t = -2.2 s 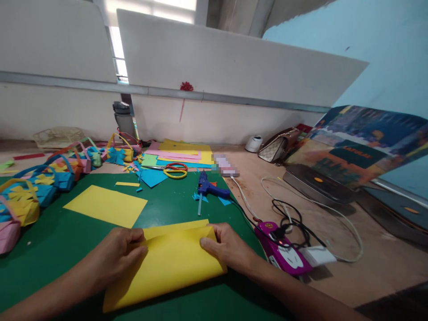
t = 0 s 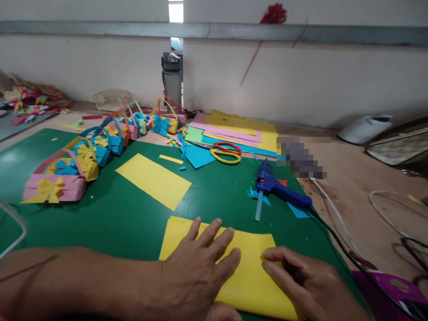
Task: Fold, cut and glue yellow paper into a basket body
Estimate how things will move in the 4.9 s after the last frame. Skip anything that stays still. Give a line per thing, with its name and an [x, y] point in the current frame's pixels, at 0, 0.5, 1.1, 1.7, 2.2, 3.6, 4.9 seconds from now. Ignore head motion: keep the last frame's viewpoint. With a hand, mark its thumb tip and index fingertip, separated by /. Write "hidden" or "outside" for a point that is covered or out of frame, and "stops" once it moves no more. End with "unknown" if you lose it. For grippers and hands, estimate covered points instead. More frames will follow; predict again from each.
large creased yellow paper sheet: [231, 270] [232, 267] [231, 267] [232, 267] [231, 267] [224, 273] [222, 267]
left hand: outside/[239, 253] outside/[239, 249] [243, 319]/[238, 247] [244, 318]/[237, 246] outside/[237, 247] [224, 298]/[235, 258] [225, 314]/[247, 272]
right hand: [263, 260]/[260, 266] [263, 255]/[260, 261] [264, 253]/[260, 261] [266, 251]/[263, 263] [265, 253]/[261, 261] [279, 274]/[273, 285] [275, 272]/[271, 275]

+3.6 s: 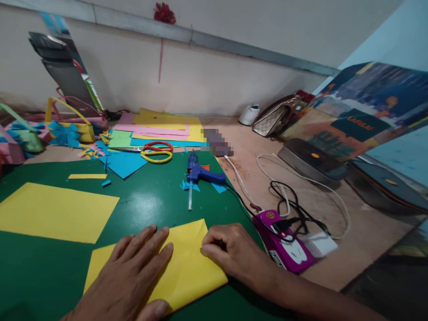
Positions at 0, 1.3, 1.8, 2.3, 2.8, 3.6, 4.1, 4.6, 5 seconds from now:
large creased yellow paper sheet: [164, 271] [164, 265] [163, 269] [165, 256] [163, 262] [159, 273] [159, 274] [159, 272] [155, 273]
left hand: [165, 297]/[174, 250] [167, 312]/[183, 257] [165, 310]/[188, 280] [170, 283]/[192, 262] unknown
right hand: [208, 243]/[205, 255] [208, 242]/[207, 245] [196, 317]/[189, 268] [215, 136]/[214, 129] [233, 109]/[228, 95] outside/[174, 283] outside/[199, 282] outside/[196, 290] outside/[195, 290]

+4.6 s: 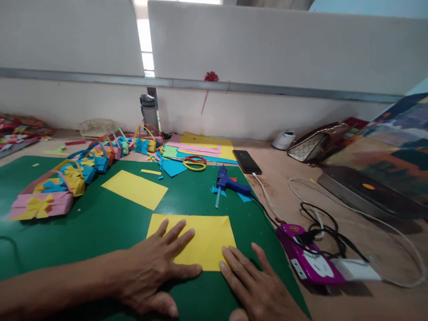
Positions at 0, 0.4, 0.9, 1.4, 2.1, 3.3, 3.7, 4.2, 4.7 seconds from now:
large creased yellow paper sheet: [192, 243] [189, 242] [188, 243] [188, 240] [187, 238] [204, 217] [204, 215] [211, 211] [207, 209]
left hand: outside/[205, 269] [126, 307]/[151, 263] [158, 243]/[177, 227] [177, 254]/[180, 225] [135, 255]/[135, 219] [137, 265]/[154, 237] [134, 275]/[151, 243] [174, 261]/[181, 219] [174, 283]/[191, 239]
right hand: [226, 315]/[218, 268] [221, 303]/[217, 266] [204, 250]/[192, 229] [202, 253]/[205, 221] [215, 251]/[218, 226] [236, 248]/[221, 248] [234, 245]/[221, 243] [235, 240]/[224, 239] [233, 237]/[223, 237]

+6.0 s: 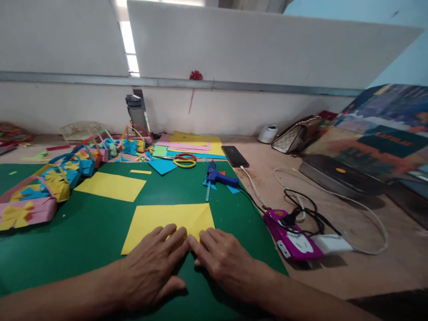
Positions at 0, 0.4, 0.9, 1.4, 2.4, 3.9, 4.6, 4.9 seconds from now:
left hand: [191, 288]/[192, 247] [180, 284]/[184, 258] [181, 294]/[189, 261] [190, 299]/[206, 253] [127, 275]/[141, 254] [175, 271]/[197, 252] [177, 271]/[197, 254] [178, 280]/[198, 253]
right hand: [196, 258]/[191, 243] [194, 274]/[189, 251] [206, 281]/[200, 254] [231, 268]/[221, 252] [212, 251]/[209, 254] [213, 213]/[211, 209] [210, 213]/[209, 210] [214, 201]/[211, 194]

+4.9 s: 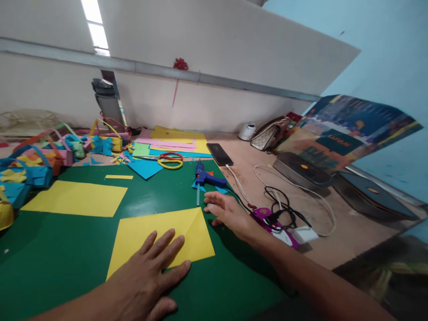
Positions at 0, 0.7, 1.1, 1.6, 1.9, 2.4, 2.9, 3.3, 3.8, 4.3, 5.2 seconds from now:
large creased yellow paper sheet: [162, 239] [162, 239] [163, 238] [161, 237] [178, 246] [171, 250] [171, 249] [168, 242] [168, 236] [171, 231] [172, 231]
left hand: [174, 300]/[193, 265] [181, 318]/[194, 265] [181, 313]/[193, 264] [171, 281]/[189, 249] [117, 231]/[120, 207] outside/[139, 318] outside/[154, 295] [128, 287]/[145, 286] [146, 270]/[154, 244] [182, 312]/[186, 250] [175, 320]/[183, 246]
right hand: [205, 207]/[201, 198] [201, 201]/[201, 196] [203, 217]/[195, 202] [196, 230]/[197, 234] [218, 239]/[208, 241] [220, 252]/[210, 258] [224, 276]/[196, 277] [209, 264]/[210, 278] [194, 239]/[204, 252] [194, 234]/[201, 244] [194, 227]/[200, 240]

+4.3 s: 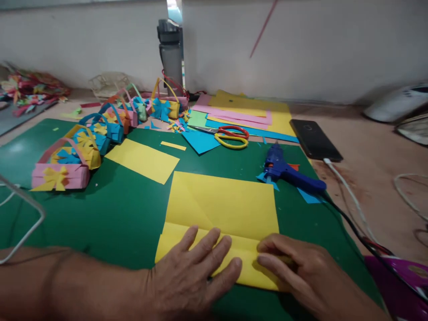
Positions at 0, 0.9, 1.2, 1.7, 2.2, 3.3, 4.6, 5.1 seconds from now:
large creased yellow paper sheet: [221, 227] [221, 227] [220, 226] [221, 226] [219, 226] [209, 229] [222, 226] [221, 224]
left hand: outside/[238, 260] outside/[235, 253] outside/[237, 255] outside/[240, 261] [204, 320]/[237, 258] [207, 291]/[234, 269] [213, 318]/[232, 253] outside/[231, 253]
right hand: [255, 249]/[262, 265] [256, 240]/[262, 260] [255, 238]/[261, 256] [258, 238]/[263, 257] [254, 237]/[259, 257] [278, 261]/[271, 247] unknown

